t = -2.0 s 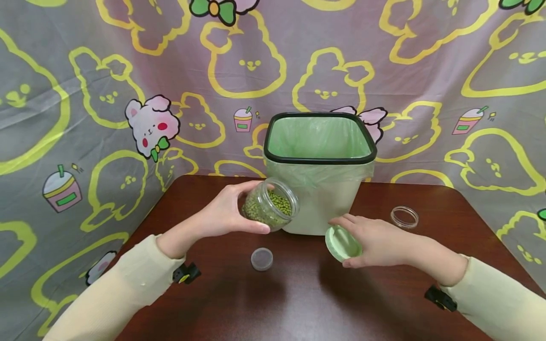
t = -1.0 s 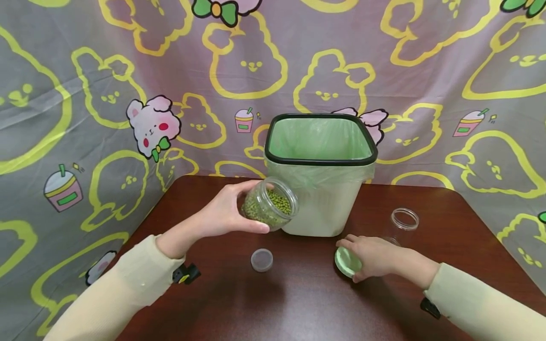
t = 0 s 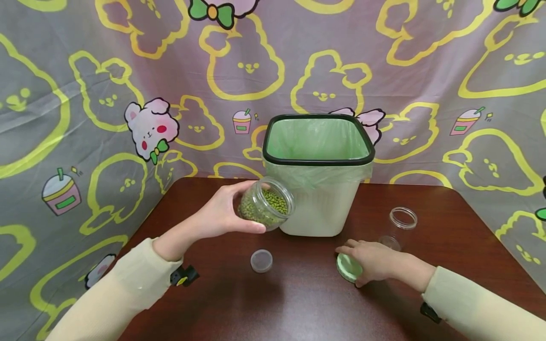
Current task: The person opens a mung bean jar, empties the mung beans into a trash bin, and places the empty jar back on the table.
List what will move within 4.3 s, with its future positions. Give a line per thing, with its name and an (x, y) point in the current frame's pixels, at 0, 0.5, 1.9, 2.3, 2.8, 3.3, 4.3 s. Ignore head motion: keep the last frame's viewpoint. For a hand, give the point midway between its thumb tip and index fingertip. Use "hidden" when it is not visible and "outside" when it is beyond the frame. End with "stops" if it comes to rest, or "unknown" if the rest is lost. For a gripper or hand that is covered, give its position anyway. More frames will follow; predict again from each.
clear mung bean jar: (265, 204) (262, 200) (260, 198) (260, 199) (260, 198) (258, 191) (261, 146)
left hand: (267, 209) (264, 204) (262, 202) (262, 203) (262, 202) (259, 195) (263, 151)
right hand: (346, 270) (334, 239) (350, 152) (351, 153) (349, 146) stops

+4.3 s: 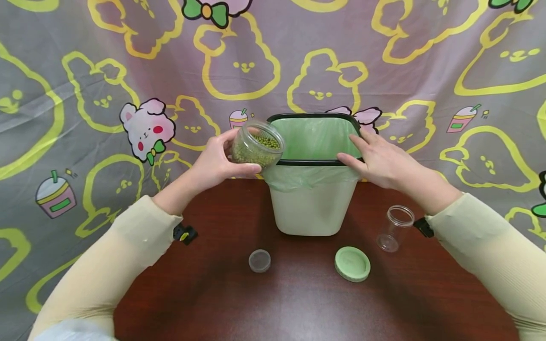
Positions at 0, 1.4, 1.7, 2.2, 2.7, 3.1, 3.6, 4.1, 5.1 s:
clear mung bean jar: (257, 146) (285, 105) (288, 99) (293, 93) (289, 89) (288, 97) stops
left hand: (259, 151) (285, 107) (289, 102) (295, 96) (292, 96) (291, 102) stops

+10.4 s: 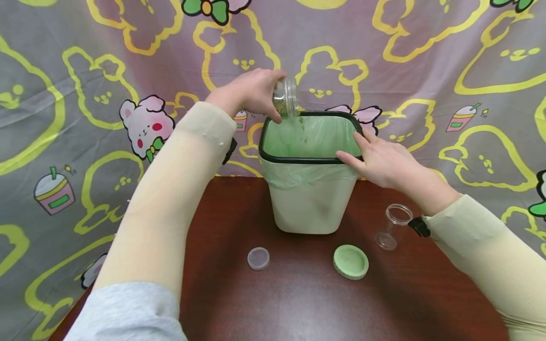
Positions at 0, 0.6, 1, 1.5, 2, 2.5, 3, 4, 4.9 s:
left hand: (285, 97) (289, 92) (288, 97) (288, 87) (289, 96) stops

